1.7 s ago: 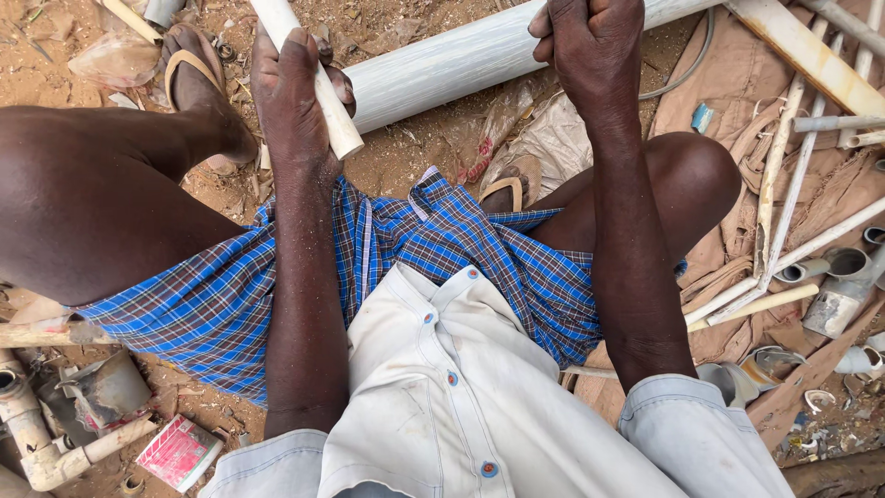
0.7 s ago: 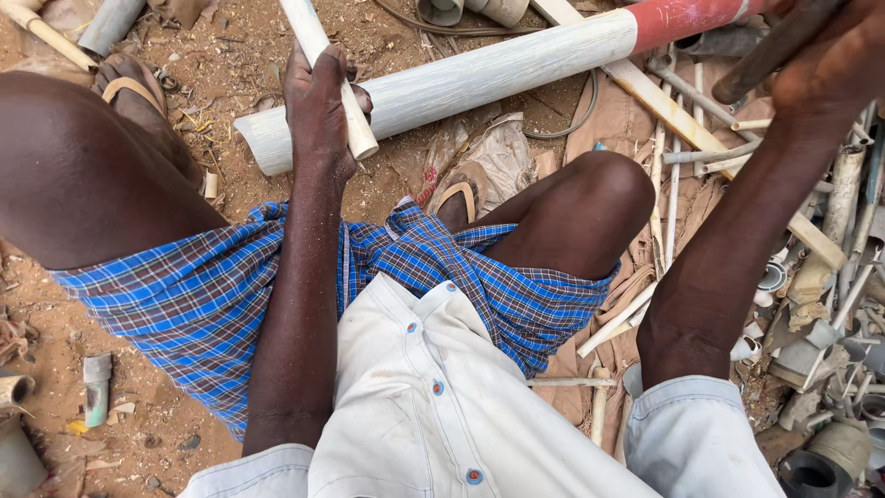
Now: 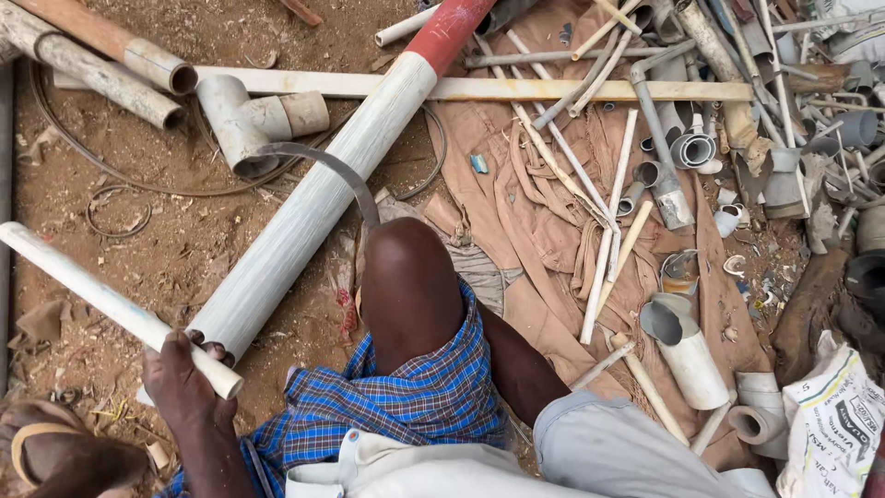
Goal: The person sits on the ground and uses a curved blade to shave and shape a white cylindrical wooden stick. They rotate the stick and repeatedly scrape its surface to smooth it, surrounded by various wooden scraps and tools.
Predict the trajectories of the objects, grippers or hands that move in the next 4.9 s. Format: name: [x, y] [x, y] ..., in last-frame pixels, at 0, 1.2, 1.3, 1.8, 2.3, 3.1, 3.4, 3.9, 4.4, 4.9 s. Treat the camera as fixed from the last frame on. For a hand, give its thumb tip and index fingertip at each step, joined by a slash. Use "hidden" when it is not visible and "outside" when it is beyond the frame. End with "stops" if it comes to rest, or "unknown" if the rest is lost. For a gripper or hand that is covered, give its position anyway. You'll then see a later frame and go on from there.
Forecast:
thin white pipe (stick): [119, 308] [200, 212] [231, 204] [313, 188] [308, 205] [251, 245] [248, 239] [239, 245] stops
curved sickle with dark handle: [346, 173] [308, 92] [324, 79] [333, 127] [331, 161] [261, 215] [256, 186] [263, 207] [264, 205] [267, 159]
left hand: [177, 328]/[175, 328] [249, 255]/[219, 224] [274, 252]/[245, 216] [338, 249]/[320, 203] [324, 225]/[306, 195] [256, 232]/[248, 219] [257, 237]/[241, 212] [247, 237]/[243, 223] [248, 240]/[244, 222] [244, 240]/[232, 217]
right hand: [390, 200]/[387, 197] [272, 100]/[294, 112] [283, 103]/[307, 115] [297, 114]/[308, 122] [283, 133]/[293, 138] [290, 201]/[267, 189] [281, 185]/[259, 177] [298, 199]/[271, 192] [288, 190]/[266, 183] [281, 173]/[264, 166]

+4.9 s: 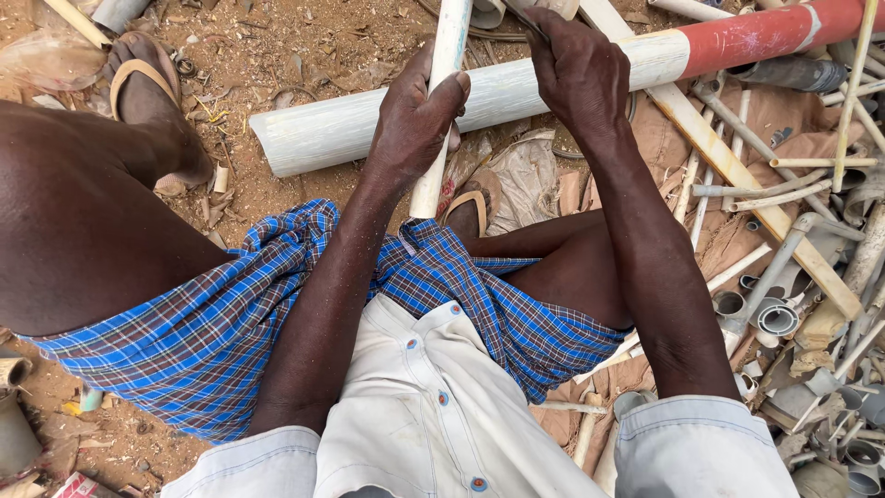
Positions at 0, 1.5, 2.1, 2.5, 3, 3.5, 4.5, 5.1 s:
thin white pipe (stick): [445, 76] [440, 75] [455, 82] [449, 77] [445, 75] [430, 82] [426, 94] [417, 96]
curved sickle with dark handle: [526, 17] [524, 22] [530, 17] [517, 24] [523, 25] [524, 11] [523, 18] [480, 35]
left hand: [459, 73]/[452, 41] [457, 73]/[458, 45] [471, 84]/[466, 54] [461, 79]/[461, 57] [454, 76]/[461, 74] [437, 62]/[446, 74] [426, 65]/[435, 79] [421, 62]/[431, 75]
right hand: [523, 41]/[516, 21] [520, 43]/[525, 18] [526, 23]/[523, 16] [516, 40]/[520, 6] [523, 25]/[523, 22] [510, 26]/outside [506, 42]/[510, 11] [494, 49]/[502, 3]

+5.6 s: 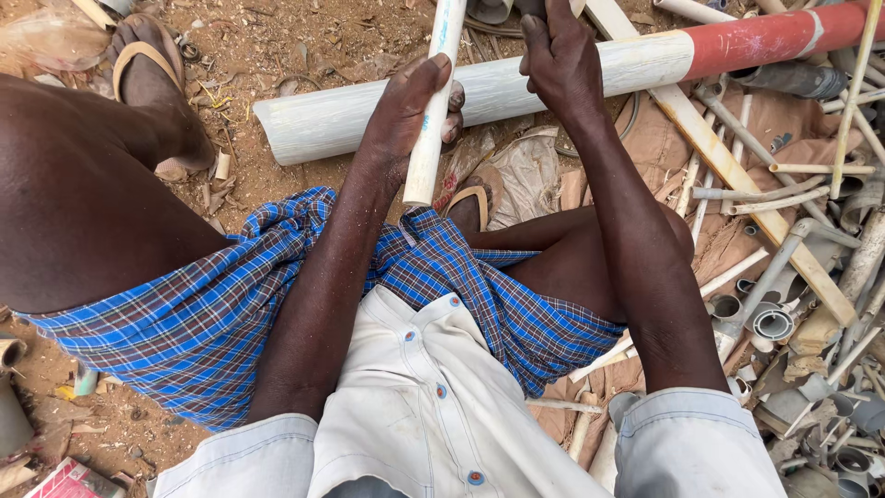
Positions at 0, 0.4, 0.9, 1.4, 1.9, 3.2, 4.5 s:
thin white pipe (stick): [437, 86] [433, 83] [430, 85] [427, 86] [434, 81] [431, 58] [426, 76]
curved sickle with dark handle: [532, 8] [524, 8] [491, 27] [507, 25] [533, 8] [531, 4] [523, 5]
left hand: [437, 55]/[447, 69] [437, 61]/[445, 70] [435, 57]/[445, 72] [431, 53]/[440, 69] [440, 51]/[447, 67] [443, 53]/[448, 38] [423, 38]/[439, 53]
right hand: [514, 30]/outside [511, 37]/outside [507, 52]/outside [511, 52]/outside [519, 34]/outside [522, 35]/outside [515, 32]/outside

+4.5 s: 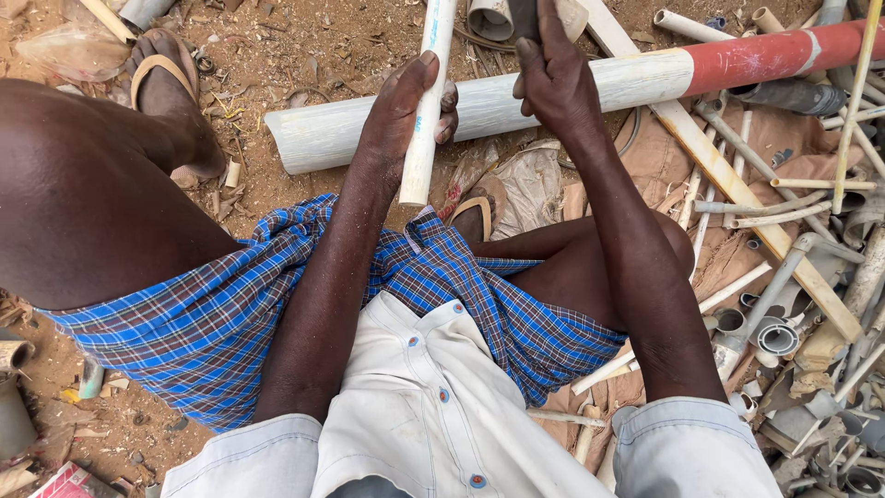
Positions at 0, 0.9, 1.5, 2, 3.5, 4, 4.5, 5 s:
thin white pipe (stick): [430, 86] [432, 85] [430, 93] [443, 95] [448, 95] [438, 93] [433, 97] [438, 91]
curved sickle with dark handle: [524, 18] [498, 25] [513, 22] [527, 16] [518, 21] [487, 32] [503, 32] [517, 22]
left hand: [427, 49]/[443, 64] [431, 56]/[447, 67] [436, 60]/[448, 73] [446, 66]/[459, 73] [445, 68]/[457, 79] [436, 61]/[453, 69] [426, 57]/[445, 76] [427, 56]/[447, 67]
right hand: [517, 44]/outside [505, 51]/outside [508, 39]/[516, 0] [514, 34]/outside [508, 42]/outside [499, 51]/outside [499, 49]/[509, 2] [502, 43]/outside

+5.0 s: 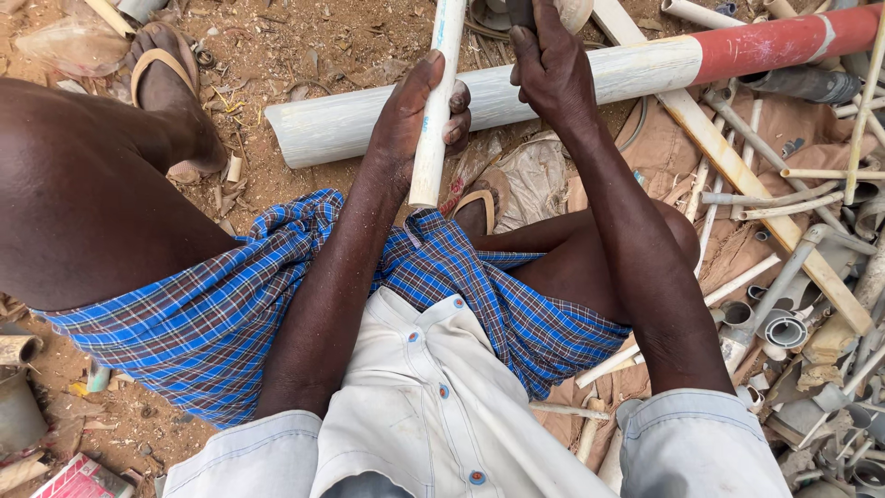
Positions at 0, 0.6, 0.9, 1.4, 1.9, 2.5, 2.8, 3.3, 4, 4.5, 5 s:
curved sickle with dark handle: [521, 12] [494, 34] [487, 35] [505, 26] [505, 20] [495, 26] [483, 33] [494, 28] [580, 84] [557, 25] [531, 19]
left hand: [428, 50]/[449, 61] [419, 52]/[445, 81] [420, 49]/[446, 83] [421, 45]/[448, 82] [422, 48]/[447, 65] [423, 47]/[443, 61] [421, 46]/[442, 62] [423, 47]/[443, 62] [451, 58]/[467, 57] [468, 65]/[470, 54] [456, 51]/[461, 64]
right hand: [505, 35]/outside [494, 52]/[508, 2] [498, 53]/outside [501, 48]/outside [499, 46]/outside [495, 51]/outside [491, 59]/[506, 1] [493, 47]/outside [566, 0]/[562, 20] [558, 7]/[556, 18] [573, 15]/[564, 19]

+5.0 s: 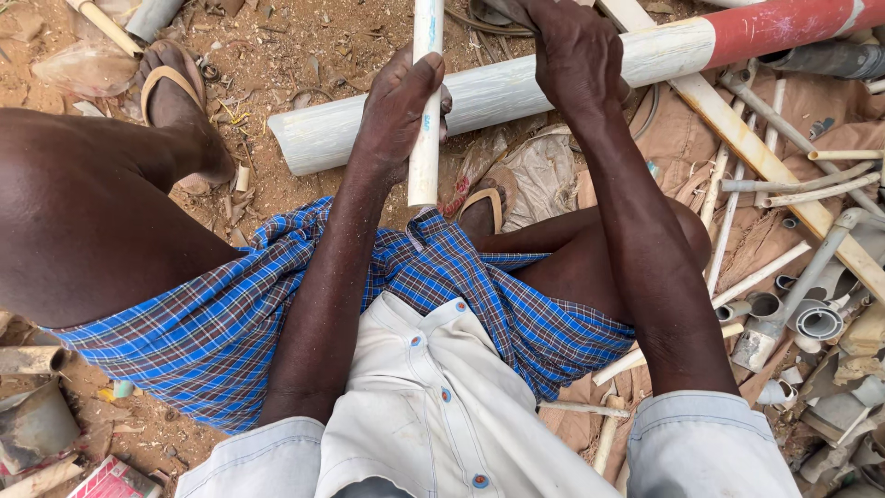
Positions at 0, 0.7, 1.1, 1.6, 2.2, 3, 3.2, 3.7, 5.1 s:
thin white pipe (stick): [427, 83] [465, 102] [493, 101] [491, 96] [443, 81] [445, 80] [444, 77] [432, 84] [409, 86]
curved sickle with dark handle: [514, 11] [567, 88] [563, 83] [568, 80] [531, 11] [532, 11] [512, 11] [521, 13] [508, 14]
left hand: [435, 52]/[443, 64] [466, 85]/[484, 86] [483, 101]/[502, 112] [491, 105]/[498, 85] [448, 72]/[461, 71] [451, 77]/[456, 63] [451, 74]/[460, 66] [439, 66]/[449, 60] [405, 44]/[422, 49]
right hand: [558, 3]/[548, 8] outside outside/[552, 2] outside/[547, 3] [515, 13]/[510, 23] [517, 9]/[508, 13] [514, 19]/outside [512, 26]/[506, 5] [503, 34]/outside

